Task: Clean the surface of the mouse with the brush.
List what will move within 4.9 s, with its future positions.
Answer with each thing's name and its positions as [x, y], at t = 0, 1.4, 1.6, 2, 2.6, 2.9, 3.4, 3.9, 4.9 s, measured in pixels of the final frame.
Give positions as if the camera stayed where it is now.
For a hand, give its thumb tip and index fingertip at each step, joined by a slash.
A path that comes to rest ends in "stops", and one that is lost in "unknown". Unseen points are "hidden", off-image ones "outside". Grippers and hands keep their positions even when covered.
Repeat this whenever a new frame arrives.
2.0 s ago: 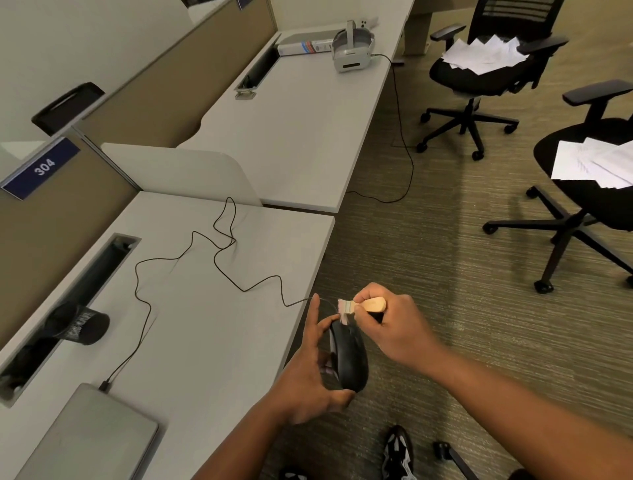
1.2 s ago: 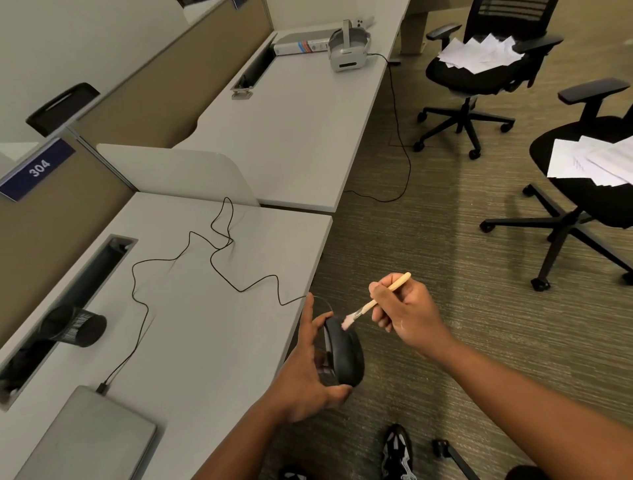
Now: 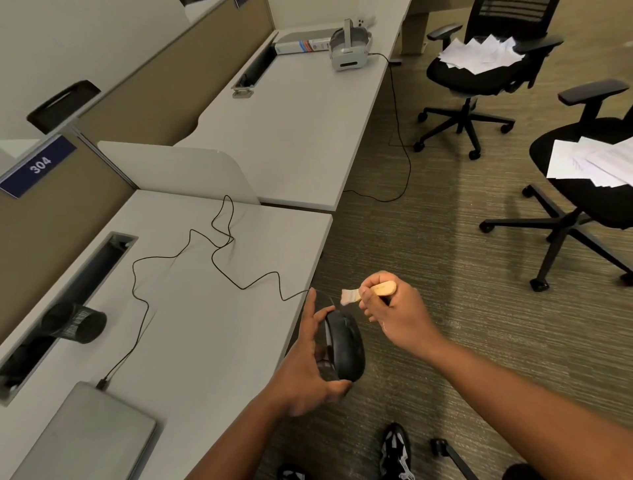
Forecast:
black wired computer mouse: [346, 345] [333, 342] [333, 344] [334, 345] [334, 341] [334, 344] [336, 347] stops
small wooden-handled brush: [369, 292] [354, 297] [354, 302] [352, 295] [356, 295] [358, 305] [353, 295] [356, 306] [361, 300]
right hand: [362, 288]/[362, 294] [351, 291]/[347, 298] [349, 293]/[347, 305] [348, 289]/[345, 297] [354, 297]/[351, 301] [354, 299]/[352, 311] [350, 296]/[344, 295] [348, 308]/[346, 313] [354, 301]/[352, 308]

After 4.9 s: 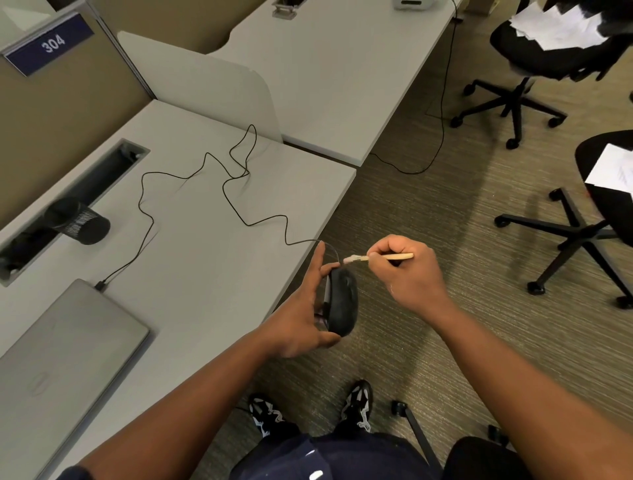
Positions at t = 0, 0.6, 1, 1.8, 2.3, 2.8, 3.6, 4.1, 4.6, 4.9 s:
small wooden-handled brush: [378, 257] [372, 257] [376, 260] [373, 261] [378, 282] [378, 265] [377, 270] [373, 264] [372, 262] [367, 267]
left hand: [341, 343]/[325, 242] [340, 342]/[326, 242] [339, 343]/[325, 243] [338, 341]/[322, 242] [337, 335]/[313, 237] [335, 335]/[318, 242] [342, 332]/[325, 256] [338, 336]/[332, 256] [339, 337]/[329, 257] [339, 338]/[328, 260]
right hand: [370, 257]/[367, 263] [363, 257]/[360, 264] [372, 263]/[372, 268] [365, 265]/[364, 265] [375, 282]/[377, 287] [376, 270]/[369, 265] [374, 261]/[368, 270] [368, 256]/[366, 264] [366, 257]/[363, 260] [360, 264]/[359, 263]

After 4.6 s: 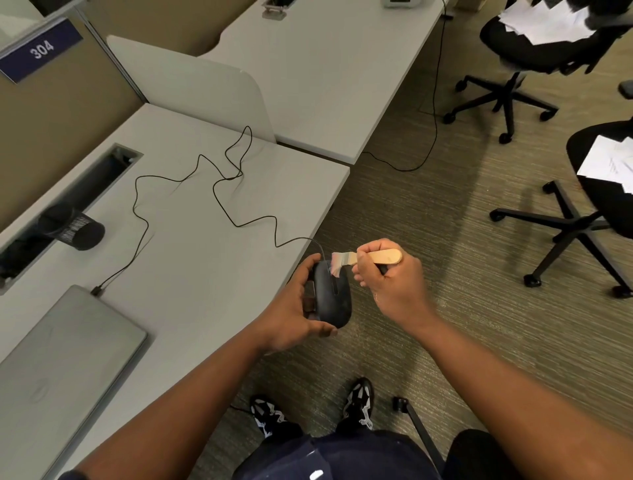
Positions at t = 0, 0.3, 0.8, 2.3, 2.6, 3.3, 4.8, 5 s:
small wooden-handled brush: [366, 258] [362, 263] [358, 264] [355, 242] [365, 233] [356, 237] [357, 226] [369, 225]
left hand: [336, 333]/[324, 255] [336, 335]/[323, 258] [337, 334]/[322, 257] [338, 335]/[321, 249] [339, 332]/[322, 246] [338, 328]/[321, 246] [338, 325]/[320, 244] [336, 323]/[317, 242]
right hand: [360, 253]/[357, 256] [355, 261]/[353, 260] [350, 267]/[352, 263] [345, 234]/[350, 246] [356, 222]/[358, 235] [348, 225]/[353, 241] [349, 214]/[354, 231] [362, 211]/[365, 228]

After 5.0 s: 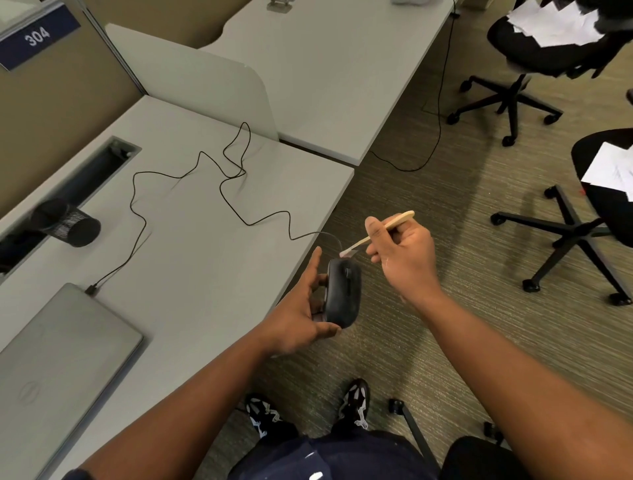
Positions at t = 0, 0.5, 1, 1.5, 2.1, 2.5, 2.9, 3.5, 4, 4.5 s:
small wooden-handled brush: [377, 234] [380, 244] [374, 238] [368, 239] [372, 242] [363, 245] [377, 237] [371, 245] [373, 246] [377, 247]
left hand: [339, 333]/[322, 248] [339, 327]/[331, 253] [336, 330]/[326, 252] [337, 328]/[320, 241] [338, 332]/[330, 248] [336, 340]/[334, 258] [334, 333]/[325, 255] [333, 334]/[330, 259] stops
right hand: [369, 219]/[372, 236] [378, 230]/[374, 239] [370, 233]/[366, 237] [365, 235]/[362, 238] [368, 250]/[363, 241] [360, 247]/[358, 246] [372, 230]/[368, 236] [370, 233]/[366, 240] [371, 235]/[366, 243] [372, 232]/[371, 239]

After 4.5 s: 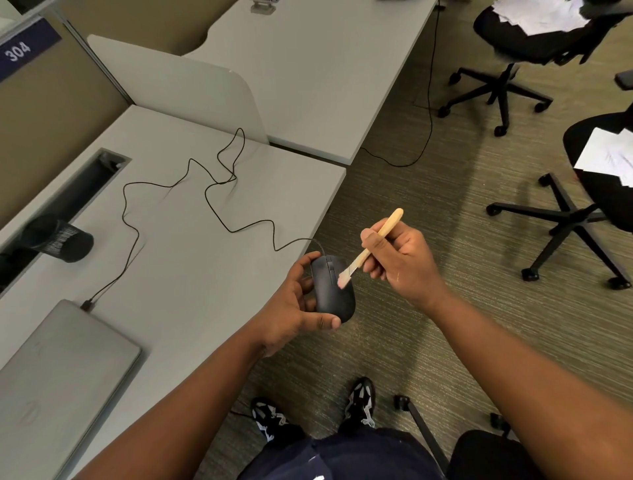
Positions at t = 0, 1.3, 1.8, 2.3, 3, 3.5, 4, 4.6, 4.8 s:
black wired computer mouse: [332, 288] [331, 291] [330, 291] [327, 289] [325, 282] [325, 283] [324, 283] [320, 288] [315, 283]
small wooden-handled brush: [370, 248] [341, 281] [346, 258] [354, 266] [352, 255] [350, 261] [350, 263] [338, 269] [342, 286]
left hand: [335, 330]/[324, 259] [340, 328]/[324, 259] [336, 329]/[318, 257] [335, 326]/[324, 258] [335, 325]/[307, 245] [338, 327]/[318, 251] [342, 326]/[314, 251] [332, 327]/[308, 252] [331, 325]/[306, 249]
right hand: [364, 233]/[364, 240] [334, 272]/[337, 282] [343, 256]/[338, 260] [349, 256]/[347, 266] [345, 253]/[336, 249] [342, 261]/[331, 254] [342, 261]/[333, 256] [336, 277]/[337, 281] [341, 292]/[346, 299]

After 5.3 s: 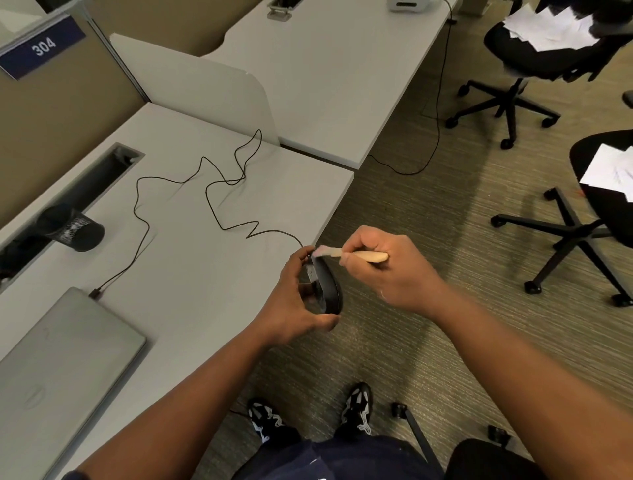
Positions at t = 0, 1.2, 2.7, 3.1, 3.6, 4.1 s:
black wired computer mouse: [323, 283] [315, 276] [312, 277] [314, 278] [315, 273] [316, 271]
small wooden-handled brush: [350, 254] [357, 285] [361, 287] [373, 285] stops
left hand: [338, 323]/[317, 248] [333, 317]/[311, 242] [327, 314]/[315, 245] [331, 315]/[316, 246] [334, 320]/[317, 242] [333, 312]/[315, 240]
right hand: [346, 260]/[347, 265] [359, 292]/[350, 293] [362, 288]/[352, 287] [374, 285]/[364, 285] [372, 284]/[364, 284] [369, 289]/[359, 286]

